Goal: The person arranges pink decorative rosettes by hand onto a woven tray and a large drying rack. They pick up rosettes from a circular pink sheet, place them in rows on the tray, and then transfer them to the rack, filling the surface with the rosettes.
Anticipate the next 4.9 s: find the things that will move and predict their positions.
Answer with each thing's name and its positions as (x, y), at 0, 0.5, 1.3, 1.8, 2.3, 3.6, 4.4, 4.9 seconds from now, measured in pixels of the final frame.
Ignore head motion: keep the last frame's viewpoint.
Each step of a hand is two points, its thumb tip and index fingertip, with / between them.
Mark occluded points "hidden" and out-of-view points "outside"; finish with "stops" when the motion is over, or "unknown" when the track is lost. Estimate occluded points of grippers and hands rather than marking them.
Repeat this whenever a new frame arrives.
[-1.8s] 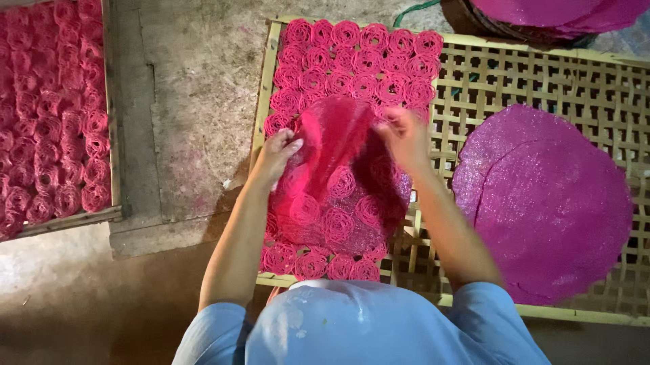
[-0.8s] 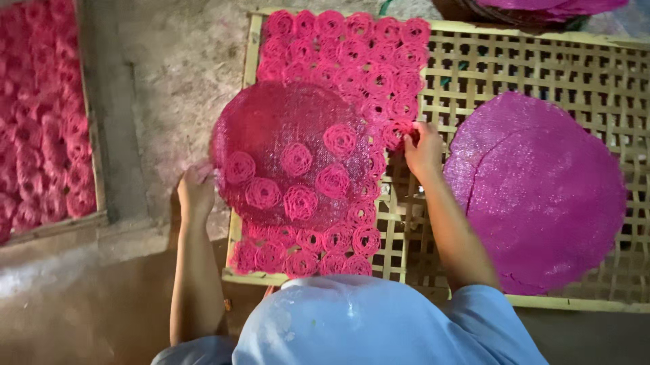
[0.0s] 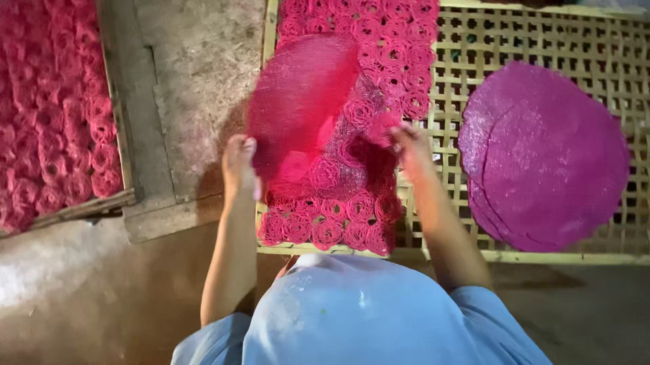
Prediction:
round dark red mesh sheet: (317, 120) (312, 127) (312, 133) stops
pink rosette: (383, 129) (413, 131) (418, 135) stops
pink rosette: (296, 166) (296, 166) (419, 156) (412, 159) stops
pink rosette: (324, 173) (324, 173) (324, 173) (321, 173) (308, 189) (421, 209) (409, 211) (409, 211)
pink rosette: (351, 149) (351, 149) (351, 149) (350, 154) (345, 153) (410, 186) stops
pink rosette: (326, 132) (326, 132) (326, 132) (326, 132) (326, 132) (326, 132) (362, 226) (404, 251)
left hand: (251, 140)/(251, 140) (265, 164)/(264, 160) (264, 173)/(241, 159) (323, 173)/(323, 155) (313, 187)/(312, 179) (344, 170)/(354, 155) (345, 206)/(356, 192) (346, 151)/(346, 136)
right hand: (391, 129)/(389, 126) (417, 129)/(435, 111) (433, 153)/(431, 148) (346, 167)/(353, 156) (347, 159)/(349, 153) (423, 203)/(421, 195) (385, 219)/(374, 211) (402, 257)/(407, 240)

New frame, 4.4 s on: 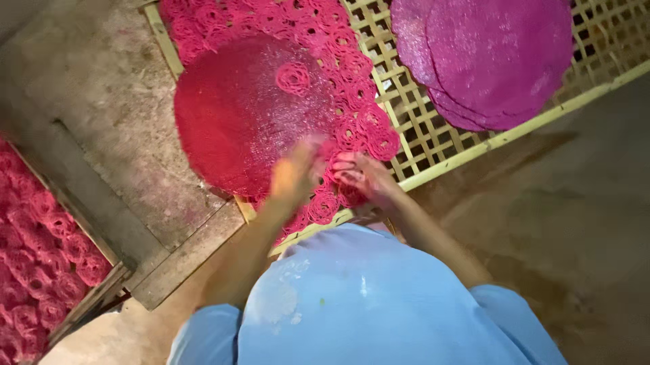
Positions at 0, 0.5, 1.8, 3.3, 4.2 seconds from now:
round dark red mesh sheet: (256, 117) (256, 117) (261, 103) (267, 94) (244, 86)
stack of round magenta sheets: (482, 46) (482, 46) (482, 46) (488, 19) (461, 7)
pink rosette: (343, 172) (393, 175) (378, 158) stops
pink rosette: (294, 77) (294, 77) outside outside outside
left hand: (318, 162)/(321, 144) (295, 112)/(287, 98) (235, 159)/(211, 157) (295, 116)/(279, 101) (271, 68)/(268, 70)
right hand: (362, 155)/(348, 154) (395, 183)/(392, 165) outside outside outside

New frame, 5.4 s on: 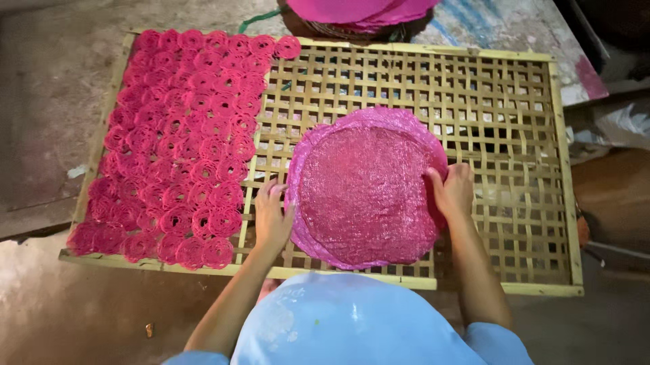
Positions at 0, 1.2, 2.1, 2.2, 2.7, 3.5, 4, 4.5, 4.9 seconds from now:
round dark red mesh sheet: (366, 195) outside outside outside outside hidden hidden hidden hidden
stack of round magenta sheets: (364, 187) outside outside outside outside hidden hidden hidden hidden
left hand: (294, 203)/(285, 185) (257, 241)/(250, 230) (237, 241)/(228, 229) (232, 242)/(225, 231) (86, 290)/(87, 283) outside outside outside outside
right hand: (429, 172)/(451, 166) outside outside (351, 44)/(365, 32) (199, 224)/(203, 212) outside outside outside outside

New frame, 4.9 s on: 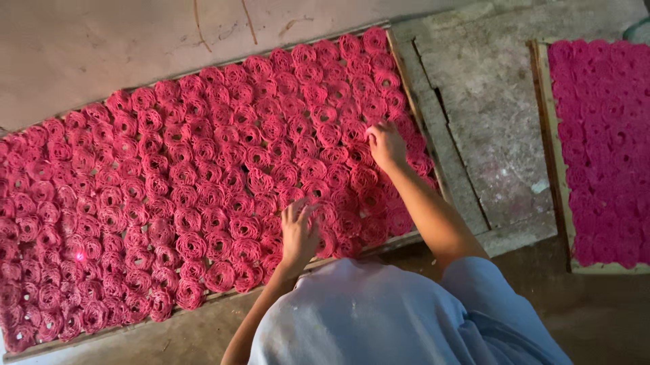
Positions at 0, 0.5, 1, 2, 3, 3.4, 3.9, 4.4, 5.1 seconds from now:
left hand: (316, 221)/(316, 206) (303, 218)/(298, 203) (302, 202)/(297, 186) (218, 231)/(218, 215) (270, 166)/(273, 156) (263, 169)/(268, 163) (269, 182)/(275, 167) (269, 186)/(277, 169) (202, 205)/(195, 185)
right hand: (368, 132)/(368, 130) (383, 128)/(380, 122) (642, 233)/outside (382, 253)/(380, 248) (270, 174)/(276, 172) (281, 167)/(282, 166) (284, 172)/(285, 168) (292, 180)/(284, 173) (468, 306)/(487, 304)

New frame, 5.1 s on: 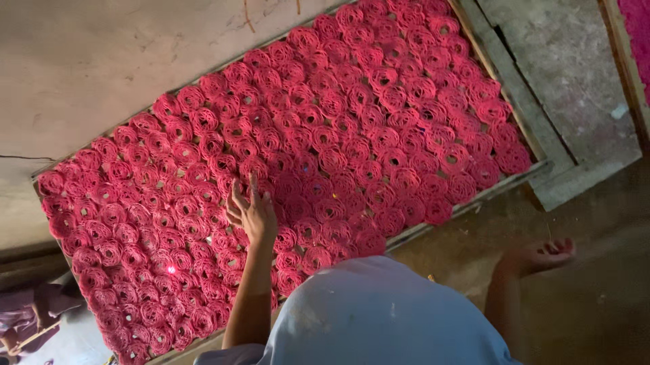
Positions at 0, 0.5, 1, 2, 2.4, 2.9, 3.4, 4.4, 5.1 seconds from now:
left hand: (264, 192)/(252, 174) (292, 195)/(283, 176) (286, 228)/(274, 208) (334, 249)/(331, 231) (361, 240)/(360, 223) (401, 223)/(399, 208) (400, 213)/(397, 198) (378, 220)/(377, 205) (374, 212)/(374, 197)
right hand: (551, 239)/(572, 233) (443, 221)/(462, 207) (448, 225)/(457, 213) (440, 203)/(456, 204) (466, 195)/(469, 190) (429, 203)/(432, 191) (437, 198)/(440, 186) (404, 176)/(407, 163) (405, 176)/(408, 169)

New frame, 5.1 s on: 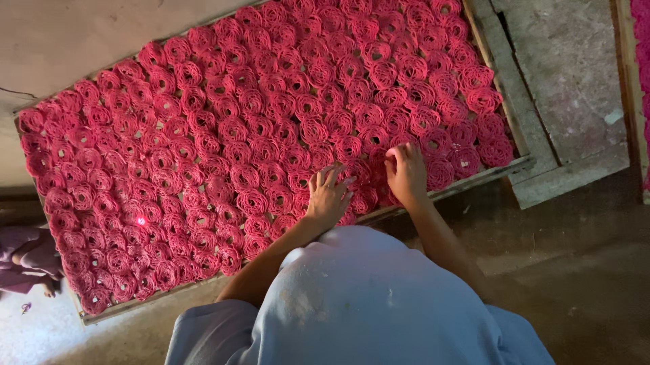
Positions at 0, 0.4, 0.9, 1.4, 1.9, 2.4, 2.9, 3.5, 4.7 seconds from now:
left hand: (351, 195)/(353, 180) (351, 193)/(353, 179) (348, 195)/(349, 171) (353, 194)/(351, 166) (347, 192)/(343, 162) (343, 190)/(337, 162) (343, 190)/(335, 162) (343, 188)/(334, 160) (345, 183)/(335, 155)
right hand: (387, 162)/(391, 155) (384, 157)/(386, 141) (394, 160)/(395, 148) (464, 176)/(465, 165) (493, 132)/(502, 118) (507, 119)/(508, 110) (497, 112)/(501, 111) (496, 109)/(499, 106) (354, 101)/(347, 94)

